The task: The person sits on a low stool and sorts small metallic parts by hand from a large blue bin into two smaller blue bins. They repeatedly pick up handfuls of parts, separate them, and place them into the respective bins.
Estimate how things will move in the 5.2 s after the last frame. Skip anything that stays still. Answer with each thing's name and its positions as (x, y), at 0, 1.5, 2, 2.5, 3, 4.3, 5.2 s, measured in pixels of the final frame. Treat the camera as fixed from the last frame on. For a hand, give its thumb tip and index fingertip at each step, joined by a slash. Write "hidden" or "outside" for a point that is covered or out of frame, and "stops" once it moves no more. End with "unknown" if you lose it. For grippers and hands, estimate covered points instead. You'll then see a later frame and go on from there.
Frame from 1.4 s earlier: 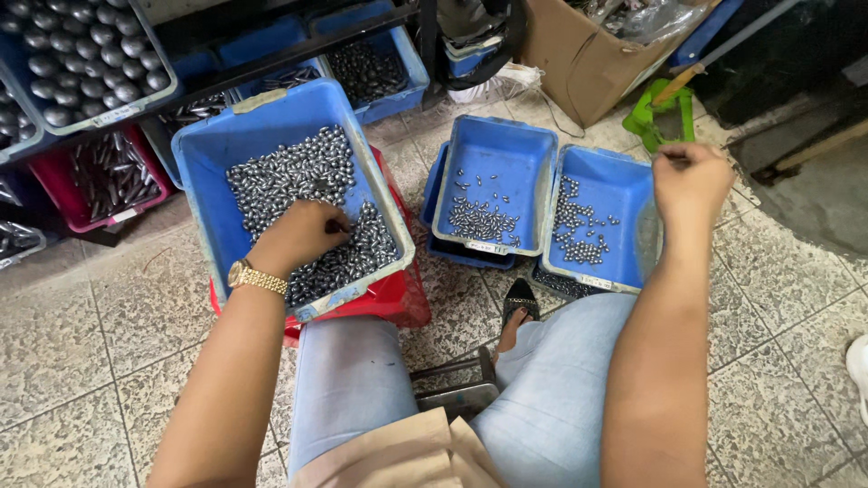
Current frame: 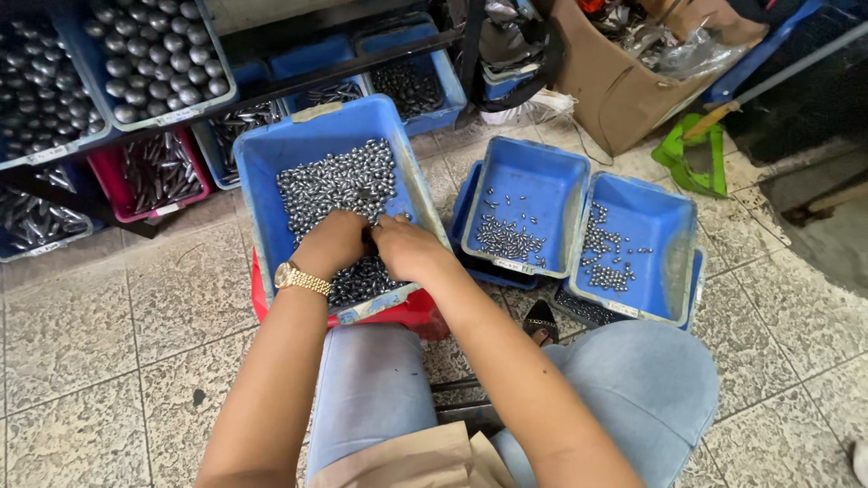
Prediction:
handful of small metal beads: hidden (364, 195) (366, 199) (368, 193) (364, 198) (544, 204) (550, 183)
small oval metal bead: hidden (377, 193) (375, 198) (388, 187) (560, 155) (691, 217) (566, 188)
left hand: (363, 241)/(365, 237) (363, 198)/(368, 182) (368, 202)/(368, 186) (373, 197)/(368, 183) (370, 193)/(366, 182) (549, 215)/(546, 212) (558, 185)/(561, 172)
right hand: (395, 264)/(382, 241) (381, 193)/(372, 179) (379, 198)/(370, 190) (392, 193)/(384, 183) (563, 160)/(557, 150) (691, 228)/(683, 218) (561, 195)/(565, 182)

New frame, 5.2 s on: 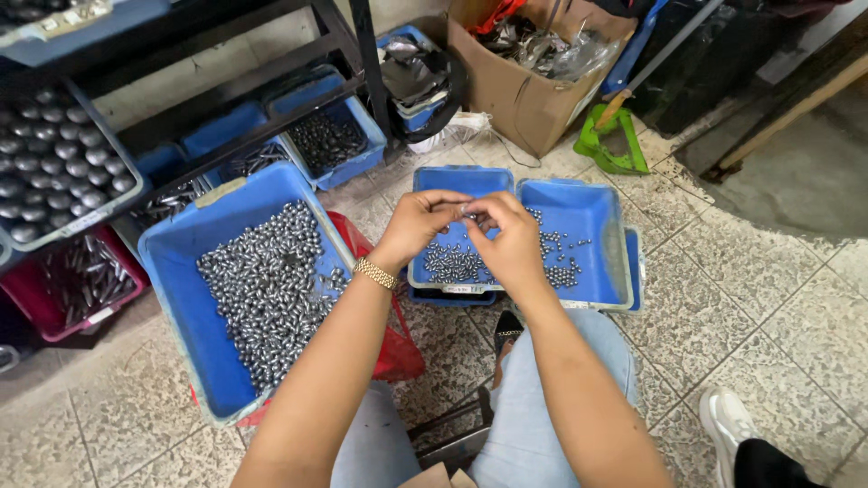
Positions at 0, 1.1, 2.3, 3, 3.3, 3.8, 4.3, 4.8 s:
left hand: (467, 210)/(469, 196) (471, 221)/(477, 206) (459, 201)/(462, 193) (458, 200)/(461, 192) (439, 190)/(442, 174) (290, 267)/(291, 258) (313, 310)/(307, 303) (312, 325)/(315, 312)
right hand: (469, 220)/(467, 208) (485, 221)/(483, 212) (617, 201)/(614, 187) (627, 211)/(622, 201) (600, 197)/(596, 188) (355, 259)/(345, 250) (321, 300)/(319, 305) (327, 289)/(325, 292)

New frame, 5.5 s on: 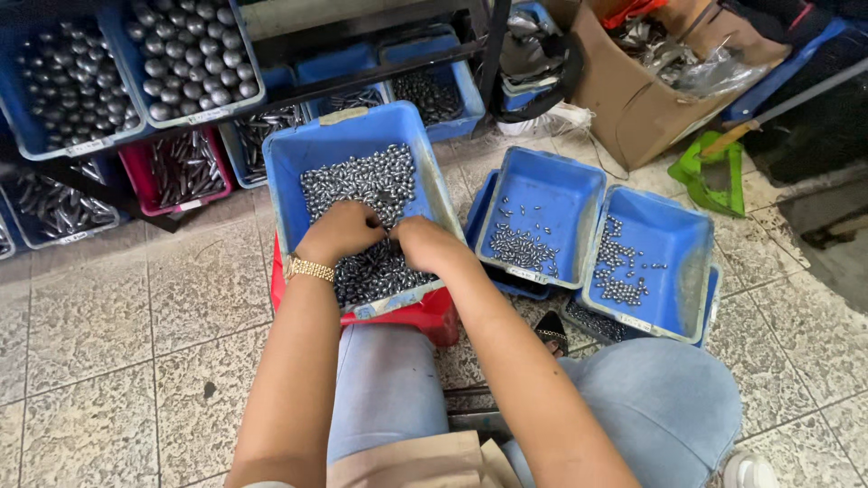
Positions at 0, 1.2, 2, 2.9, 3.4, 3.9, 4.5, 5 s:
handful of small metal beads: (373, 221) (371, 216) (382, 194) (373, 201) (372, 202) (374, 204) (395, 189) (393, 192)
left hand: (388, 232)/(380, 230) (380, 225)/(379, 221) (385, 193)/(388, 183) (385, 209)/(381, 203) (380, 212)/(384, 202) (384, 212)/(386, 205) (385, 192)/(396, 179) (392, 197)/(394, 184)
right hand: (411, 252)/(406, 252) (400, 256)/(391, 253) (396, 201)/(386, 193) (390, 262)/(377, 259) (391, 275)/(384, 264) (397, 263)/(387, 261) (408, 190)/(402, 180) (402, 195)/(395, 185)

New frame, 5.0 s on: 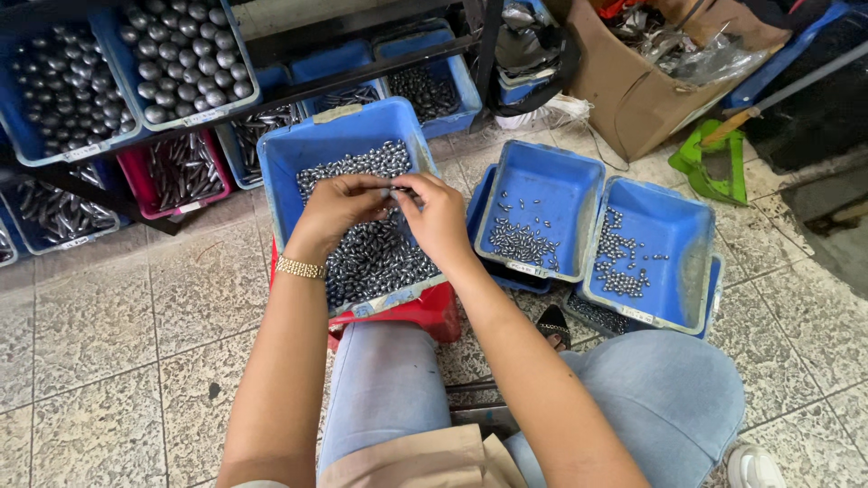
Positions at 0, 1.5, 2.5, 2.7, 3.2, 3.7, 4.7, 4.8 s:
handful of small metal beads: (388, 190) (388, 190) (485, 198) (570, 211) (653, 235) hidden hidden hidden
left hand: (387, 195)/(389, 181) (396, 194)/(396, 184) (495, 207)/(500, 193) (576, 222)/(587, 213) (657, 242)/(662, 232) (642, 206)/(660, 175) (420, 166)/(423, 158) (412, 172)/(413, 166)
right hand: (397, 193)/(390, 182) (602, 190)/(592, 180) (682, 184)/(684, 173) (684, 182)/(685, 174) (696, 183)/(696, 174) (664, 185)/(664, 173) (415, 236)/(411, 227) (401, 245)/(399, 238)

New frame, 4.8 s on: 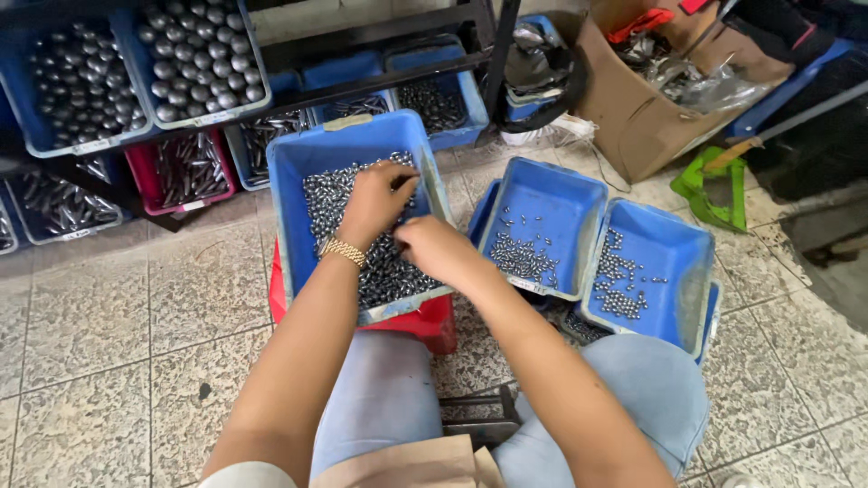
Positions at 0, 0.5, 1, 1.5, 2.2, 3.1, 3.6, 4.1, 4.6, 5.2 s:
left hand: (417, 183)/(419, 176) (405, 174)/(408, 168) (424, 176)/(430, 167) (542, 214)/(545, 203) (549, 209)/(559, 195) (556, 203)/(565, 195) (422, 191)/(428, 179) (396, 251)/(394, 246) (391, 264)/(395, 255) (387, 266)/(393, 258)
right hand: (403, 254)/(401, 247) (391, 228)/(391, 238) (419, 231)/(407, 226) (648, 201)/(654, 188) (691, 210)/(695, 200) (713, 236)/(713, 230) (511, 240)/(507, 230) (418, 236)/(397, 238) (421, 258)/(415, 262) (420, 277)/(418, 273)

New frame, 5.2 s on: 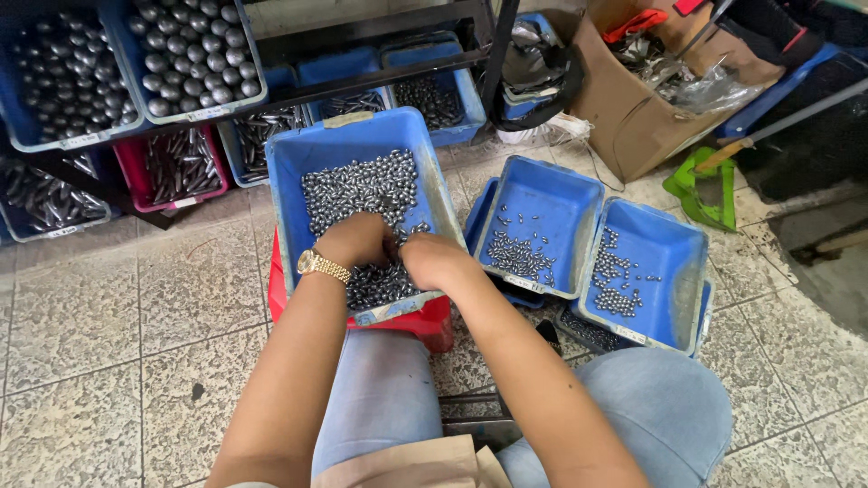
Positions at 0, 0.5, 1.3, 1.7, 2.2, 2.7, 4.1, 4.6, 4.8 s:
handful of small metal beads: hidden hidden hidden (375, 220) (360, 194) (351, 186) (355, 182) stops
left hand: (388, 264)/(393, 256) (380, 260)/(375, 251) (397, 257)/(385, 248) (387, 235)/(380, 225) (366, 199)/(371, 189) (358, 187)/(362, 178) (366, 182)/(367, 172) (361, 177)/(366, 167) (350, 176)/(360, 165)
right hand: (422, 275)/(420, 271) (420, 278)/(416, 272) (400, 252)/(390, 248) (404, 252)/(392, 243) (383, 266)/(375, 268) (343, 267)/(344, 269) (394, 230)/(385, 217) (386, 234)/(378, 226) (380, 209)/(373, 200)

